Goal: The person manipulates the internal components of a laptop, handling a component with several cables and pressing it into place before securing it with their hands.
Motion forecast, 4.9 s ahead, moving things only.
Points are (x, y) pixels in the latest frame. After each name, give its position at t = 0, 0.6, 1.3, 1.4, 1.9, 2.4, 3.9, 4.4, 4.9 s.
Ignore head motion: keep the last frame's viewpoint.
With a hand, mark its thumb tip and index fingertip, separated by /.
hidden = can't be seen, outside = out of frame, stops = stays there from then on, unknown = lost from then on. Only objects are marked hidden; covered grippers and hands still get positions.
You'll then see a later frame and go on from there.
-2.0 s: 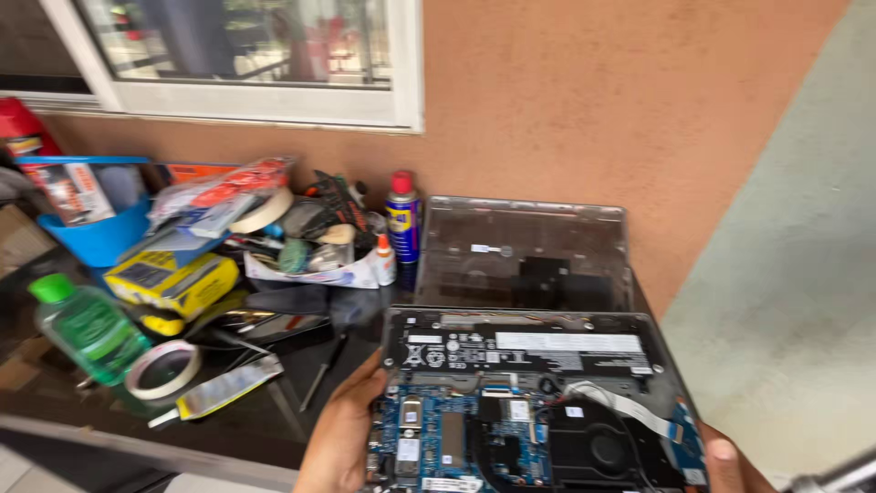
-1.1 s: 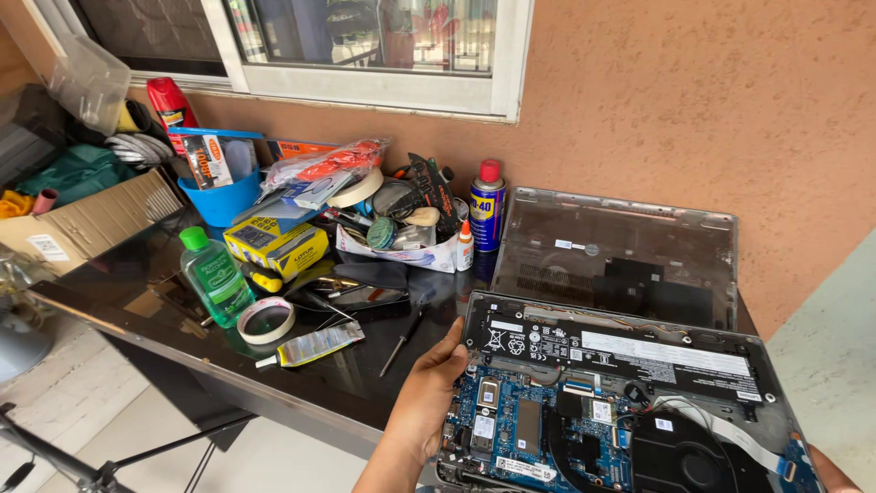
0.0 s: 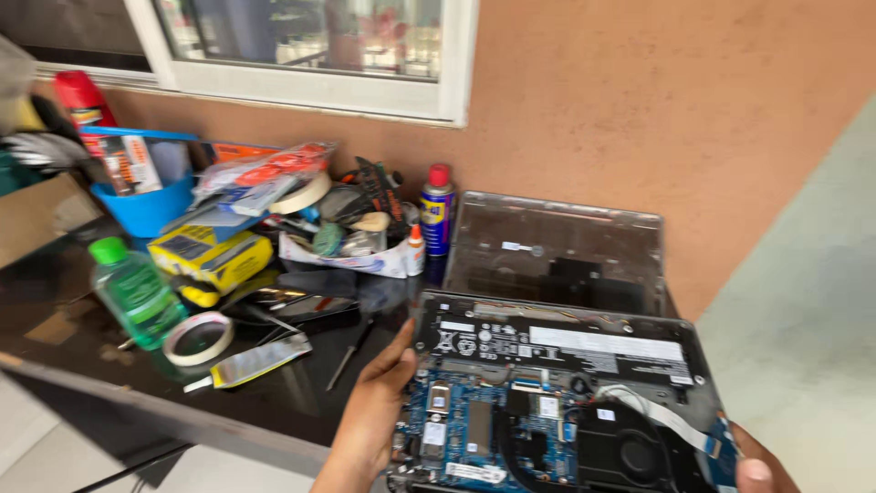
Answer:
silver Lenovo laptop: (554, 400) (576, 308) (582, 314) (579, 316) (565, 316) (566, 326) (569, 385) (565, 350) (561, 334)
left hand: (415, 353)/(414, 325) (432, 281)/(425, 241) (430, 281)/(424, 250) (429, 282)/(424, 249) (424, 277)/(427, 258) (392, 260)/(447, 255) (427, 269)/(445, 249) (435, 254)/(450, 260) (442, 255)/(457, 260)
right hand: (752, 455)/(694, 415) (734, 373)/(731, 342) (764, 355)/(770, 329) (798, 321)/(813, 287) (678, 259)/(668, 227) (672, 261)/(665, 234) outside (745, 372)/(749, 398) (718, 302)/(711, 322)

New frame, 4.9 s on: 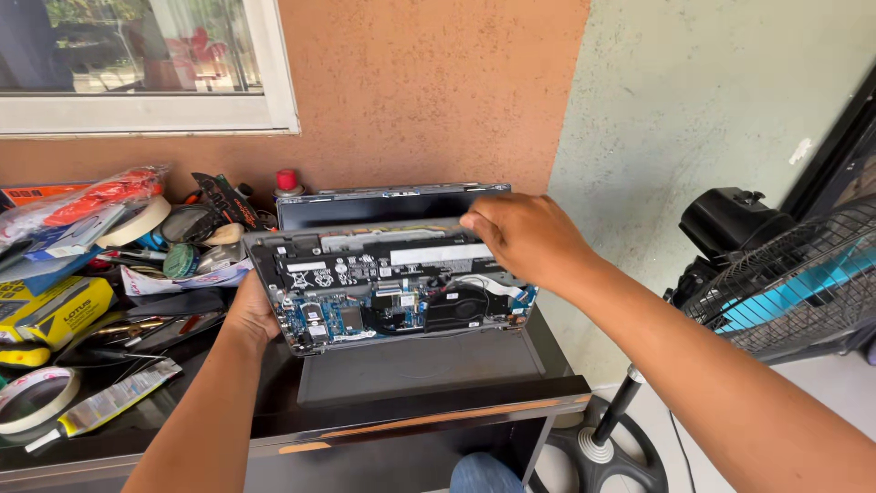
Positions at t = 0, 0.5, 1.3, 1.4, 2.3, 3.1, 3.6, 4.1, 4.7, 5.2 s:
silver Lenovo laptop: (397, 277) (401, 270) (401, 270) (401, 271) (413, 332) (413, 338) (417, 338) (415, 346) (415, 341) (409, 330)
left hand: (291, 241)/(309, 246) (293, 241)/(311, 244) (288, 241)/(308, 242) (288, 241)/(308, 243) (264, 274)/(275, 292) (262, 282)/(264, 310) (260, 297)/(278, 280) (257, 301)/(266, 322) (269, 273)/(254, 309) (269, 266)/(260, 297)
right hand: (473, 216)/(478, 233) (460, 189)/(464, 207) (459, 186)/(463, 204) (460, 187)/(463, 205) (495, 406)/(514, 384) (516, 482)/(513, 446) (583, 396)/(565, 380) (535, 470)/(534, 453) (533, 471)/(527, 443) (505, 454)/(512, 426)

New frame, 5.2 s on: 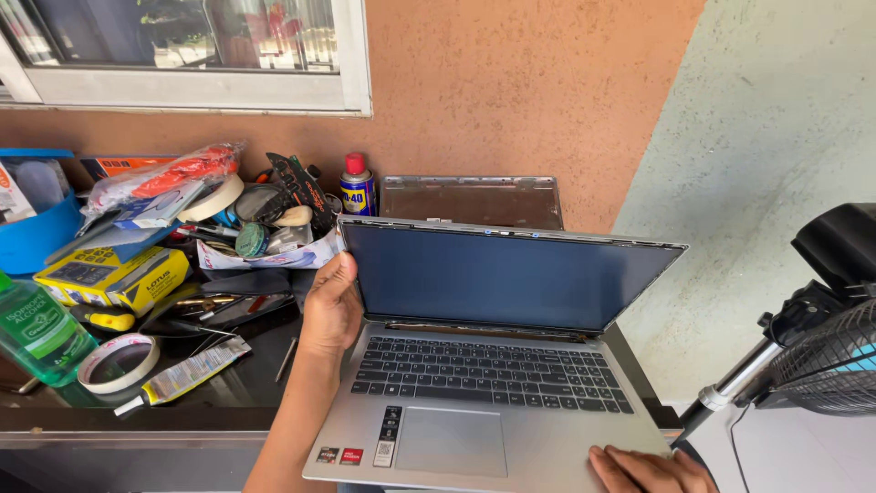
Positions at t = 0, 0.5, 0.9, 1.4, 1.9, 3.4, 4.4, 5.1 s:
silver Lenovo laptop: (486, 336) (482, 326) (486, 326) (487, 326) (484, 320) (482, 319) (479, 317) (483, 324)
left hand: (347, 256)/(336, 286) (343, 260)/(352, 269) (346, 254)/(359, 240) (353, 239)/(370, 230) (357, 221)/(374, 219) (333, 249)/(357, 253) (334, 249)/(355, 236) (335, 243)/(363, 241)
right hand: (584, 479)/(593, 451) (581, 421)/(599, 385) (579, 448)/(604, 413) (572, 489)/(598, 444) (618, 472)/(608, 446) (609, 277)/(599, 304) (609, 276)/(595, 268) (617, 281)/(598, 268)

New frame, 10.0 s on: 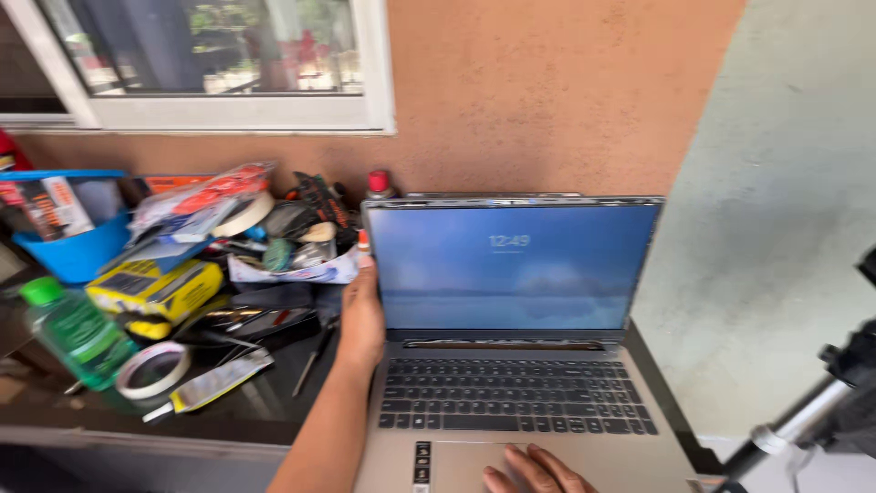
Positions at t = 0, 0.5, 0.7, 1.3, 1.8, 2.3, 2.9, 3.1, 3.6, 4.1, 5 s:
silver Lenovo laptop: (504, 345) (505, 349) (505, 349) (503, 347) (499, 347) (503, 344) (506, 346) (505, 346) (504, 348) (510, 363) (522, 427)
left hand: (365, 258)/(393, 254) (359, 259)/(385, 273) (359, 260)/(376, 285) (361, 259)/(364, 293) (361, 258)/(388, 253) (364, 257)/(391, 252) (366, 259)/(389, 250) (366, 259)/(389, 248) (357, 226)/(382, 239) (352, 252)/(368, 253) outside/(368, 469)
right hand: outside/(480, 473) outside/(498, 470) outside/(499, 472) outside/(487, 472) outside/(496, 477) (493, 490)/(491, 470) (498, 490)/(491, 487) (498, 490)/(489, 477) outside/(488, 467) outside/(492, 487) outside

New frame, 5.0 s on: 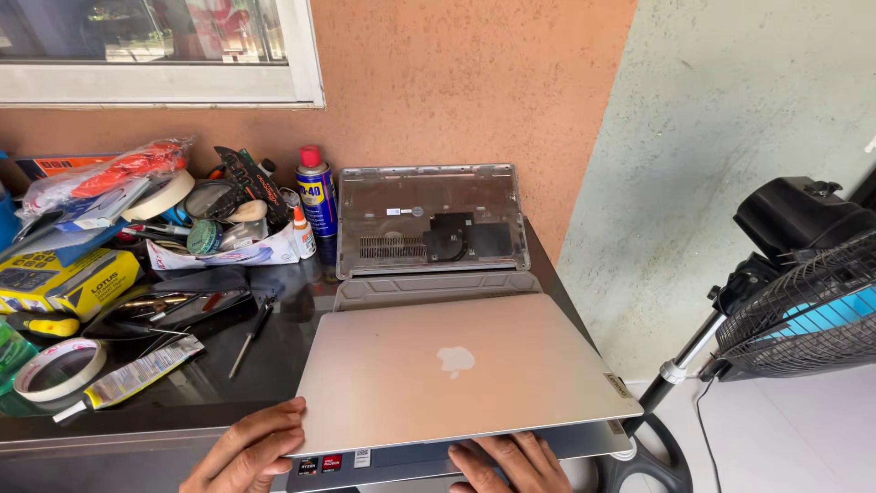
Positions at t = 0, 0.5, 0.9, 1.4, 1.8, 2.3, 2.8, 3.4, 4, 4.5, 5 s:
silver Lenovo laptop: (458, 377) (459, 374) (446, 327) (448, 315) (450, 315) (458, 353) (458, 387) (460, 395) (463, 388) (449, 331) (448, 316)
left hand: (298, 465)/(311, 432) (273, 412)/(294, 384) (274, 223)/(289, 236) (296, 162)/(297, 191) (309, 169)/(318, 175) (268, 308)/(291, 291) (284, 480)/(307, 433) outside/(313, 463) (282, 446)/(305, 416) (286, 208)/(299, 224) (306, 159)/(313, 179)
right hand: (450, 476)/(455, 451) (445, 477)/(456, 446) (441, 476)/(456, 442) (445, 479)/(457, 438) (444, 481)/(456, 436) (642, 286)/(659, 231) (618, 439)/(610, 404) (610, 469)/(611, 432) (619, 423)/(619, 386) (618, 300)/(627, 263) outside/(445, 432)

